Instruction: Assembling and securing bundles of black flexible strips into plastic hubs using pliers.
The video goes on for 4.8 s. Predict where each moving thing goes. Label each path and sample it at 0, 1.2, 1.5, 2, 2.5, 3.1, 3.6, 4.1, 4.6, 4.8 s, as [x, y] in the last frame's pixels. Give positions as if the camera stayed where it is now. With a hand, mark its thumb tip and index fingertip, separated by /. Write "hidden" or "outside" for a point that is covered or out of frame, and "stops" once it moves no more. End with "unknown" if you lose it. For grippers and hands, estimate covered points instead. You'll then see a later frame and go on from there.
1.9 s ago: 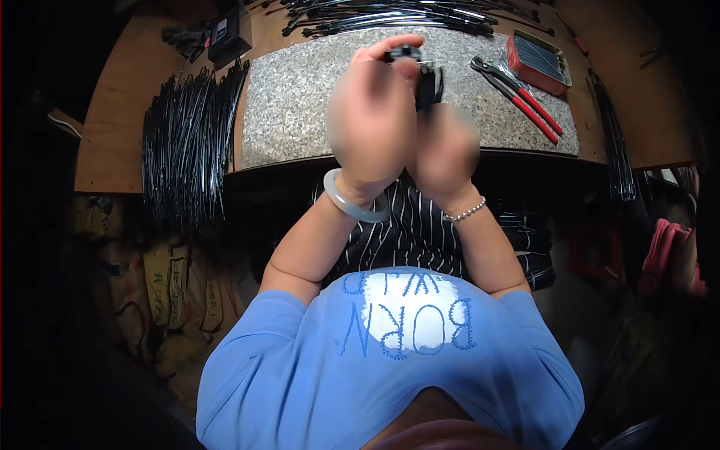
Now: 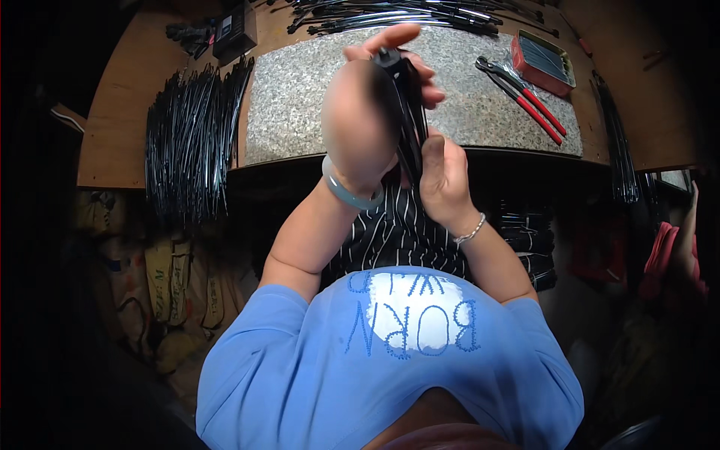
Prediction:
black umbrella frame with hub: [403, 107] [359, 90] [364, 84] [365, 76] [364, 93] [364, 94] [374, 95] [377, 97] [371, 115] [401, 94]
red-handled pliers: [523, 98] [531, 98] [480, 109] [460, 94] [450, 127] [448, 137] [439, 129] [454, 128] [491, 102] [543, 105]
left hand: [344, 52]/[402, 36] [397, 83]/[404, 81] [395, 79]/[403, 74] [393, 80]/[401, 74] [402, 96]/[409, 81] [402, 102]/[412, 84] [407, 109]/[422, 89] [404, 111]/[424, 89] [346, 39]/[379, 22] [297, 33]/[328, 15]
right hand: [406, 138]/[402, 139] [549, 124]/[538, 123] [507, 160]/[507, 138] [521, 134]/[517, 116] [508, 149]/[511, 117] [495, 190]/[484, 137] [491, 182]/[470, 130] [499, 175]/[481, 159] [525, 131]/[528, 115] [484, 125]/[498, 85]

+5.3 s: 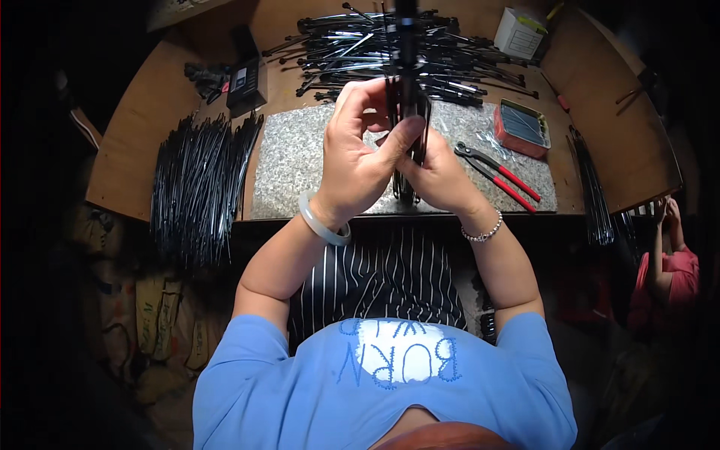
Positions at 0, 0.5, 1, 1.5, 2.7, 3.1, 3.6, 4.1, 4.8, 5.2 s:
black umbrella frame with hub: [407, 107] [412, 114] [424, 114] [421, 119] [417, 118] [415, 116] [413, 115] [414, 114] [425, 117] [429, 117]
left hand: [413, 127]/[398, 85] [423, 109]/[412, 58] [432, 90]/[428, 41] [429, 98]/[420, 51] [422, 102]/[415, 66] [418, 106]/[408, 71] [427, 109]/[408, 74] [432, 101]/[412, 72] [418, 93]/[366, 23] [426, 107]/[437, 60]
right hand: [383, 152]/[382, 122] [422, 157]/[436, 121] [432, 118]/[436, 93] [427, 124]/[432, 111] [426, 138]/[429, 112] [417, 147]/[429, 118] [419, 147]/[422, 124] [405, 135]/[430, 99] [424, 133]/[425, 91] [424, 131]/[418, 105]

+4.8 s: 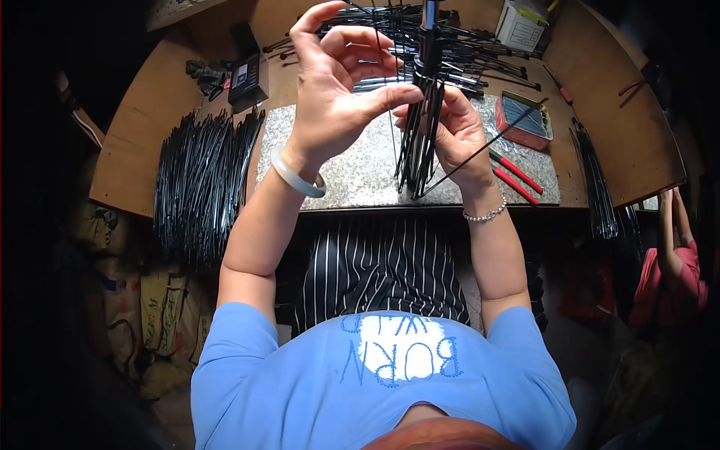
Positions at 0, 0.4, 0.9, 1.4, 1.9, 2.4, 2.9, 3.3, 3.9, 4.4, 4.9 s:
black umbrella frame with hub: [423, 107] [428, 108] [428, 105] [430, 99] [422, 92] [382, 89] [382, 158] [352, 158] [361, 151] [365, 151] [365, 158]
red-handled pliers: [509, 171] [509, 171] [509, 171] [509, 171] [509, 171] [509, 171] [509, 171] [490, 157] [439, 166] [439, 169] [435, 192]
left hand: [415, 83]/[361, 15] [424, 97]/[434, 51] [435, 86]/[449, 46] [438, 77]/[447, 38] [442, 78]/[439, 34] [417, 91]/[373, 35] [410, 178]/[418, 154] [382, 152]/[396, 147] [383, 140]/[393, 135] [387, 144]/[397, 139] [395, 150]/[407, 143]
right hand: [423, 123]/[424, 81] [423, 122]/[418, 96] [431, 117]/[441, 102] [426, 114]/[434, 102] [421, 116]/[431, 105] [417, 174]/[424, 156] [392, 177]/[405, 156] [512, 181]/[517, 172] [476, 196]/[477, 176] [475, 199]/[483, 188] [460, 246]/[470, 216]

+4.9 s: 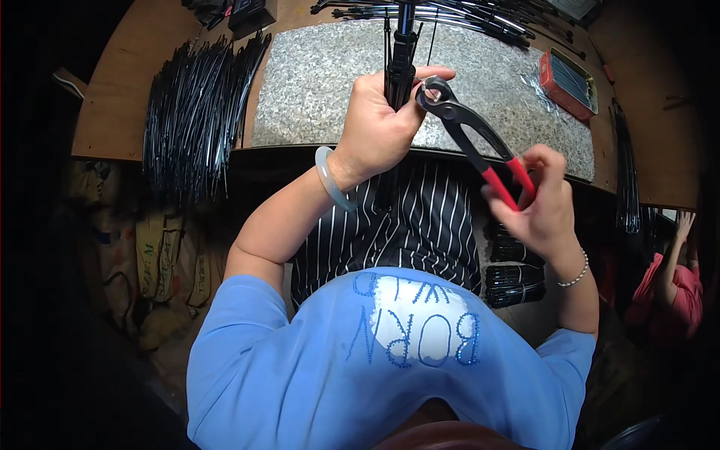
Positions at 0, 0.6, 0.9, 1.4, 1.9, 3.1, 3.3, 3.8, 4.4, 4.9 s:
black umbrella frame with hub: [397, 88] [394, 84] [400, 84] [401, 89] [398, 82] [391, 107] [401, 109] [591, 126] hidden hidden
red-handled pliers: [475, 142] [502, 111] [501, 111] [475, 153] [479, 136] [501, 103] [509, 107] [522, 117] stops
left hand: [438, 83]/[452, 77] [429, 76]/[442, 76] [436, 81]/[447, 79] [446, 95]/[464, 81] [443, 95]/[460, 76] [433, 66]/[458, 48] [428, 49]/[459, 32] [424, 79]/[401, 32] [232, 71]/[216, 67] [187, 85]/[174, 88]
right hand: [493, 208]/[510, 177] [553, 154]/[541, 128] [556, 149]/[555, 136] [495, 214]/[488, 174] [506, 210]/[503, 153] [515, 149]/[516, 140] [524, 136]/[531, 123] [574, 193]/[595, 167] [578, 164]/[585, 149] [545, 141]/[550, 123]

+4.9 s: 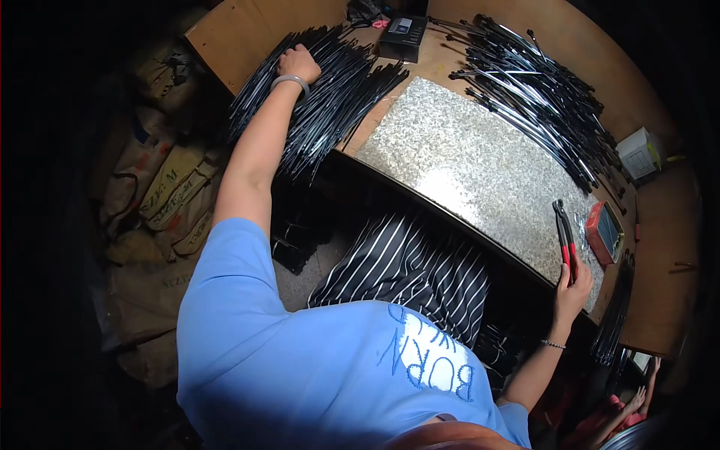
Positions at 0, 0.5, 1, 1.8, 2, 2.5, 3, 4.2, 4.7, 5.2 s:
bunch of thin black ribs: hidden [303, 71] [368, 35] [549, 143] [536, 165] [477, 196] [523, 191] [519, 187] [474, 162] [467, 157]
left hand: [314, 64]/[300, 58] [315, 65]/[304, 58] [349, 58]/[345, 44] [512, 184]/[518, 161] [491, 203]/[495, 185] [459, 241]/[456, 260] [480, 272]/[470, 287] outside [473, 103]/[491, 84] [444, 15]/outside
right hand: [568, 267]/[578, 255] [570, 266]/[580, 255] [544, 230]/[562, 213] [563, 106]/[554, 108] [555, 116]/[543, 124] [543, 204]/[552, 194] [507, 231]/[500, 222] [524, 255]/[524, 241] [517, 216]/[518, 197] [529, 228]/[530, 216]

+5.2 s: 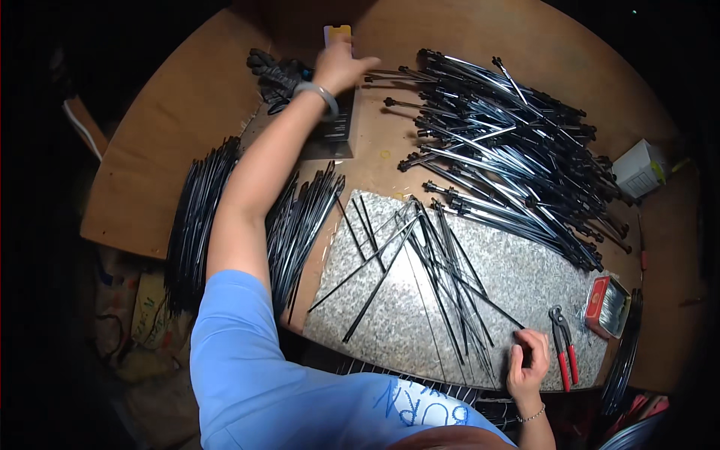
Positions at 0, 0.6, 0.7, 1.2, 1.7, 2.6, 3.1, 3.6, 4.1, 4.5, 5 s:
bunch of thin black ribs: [433, 276] [433, 276] [433, 276] [433, 276] [433, 276] [433, 276] [433, 276] [441, 253] [447, 247] [493, 244] [504, 297]
smartphone: [338, 43] [340, 50] [341, 47] [396, 76] [460, 323] [426, 395] [367, 374] [327, 339] [326, 340] [345, 306] [365, 303]
left hand: [375, 67]/[349, 48] [357, 52]/[320, 44] [359, 50]/[322, 42] [404, 80]/[387, 42] [461, 303]/[455, 275] [393, 368]/[408, 339] [330, 350]/[345, 328] [292, 321]/[301, 304] [292, 322]/[302, 305] [322, 283]/[331, 271] [388, 257]/[383, 231]
right hand: [518, 348]/[519, 335] [512, 354]/[512, 346] [512, 353]/[512, 344] [511, 352]/[512, 343] [473, 338]/[464, 302] [424, 420]/[438, 366] [449, 389]/[461, 362] [416, 285]/[466, 241] [386, 235]/[427, 206] [494, 281]/[506, 264] [503, 383]/[513, 376]

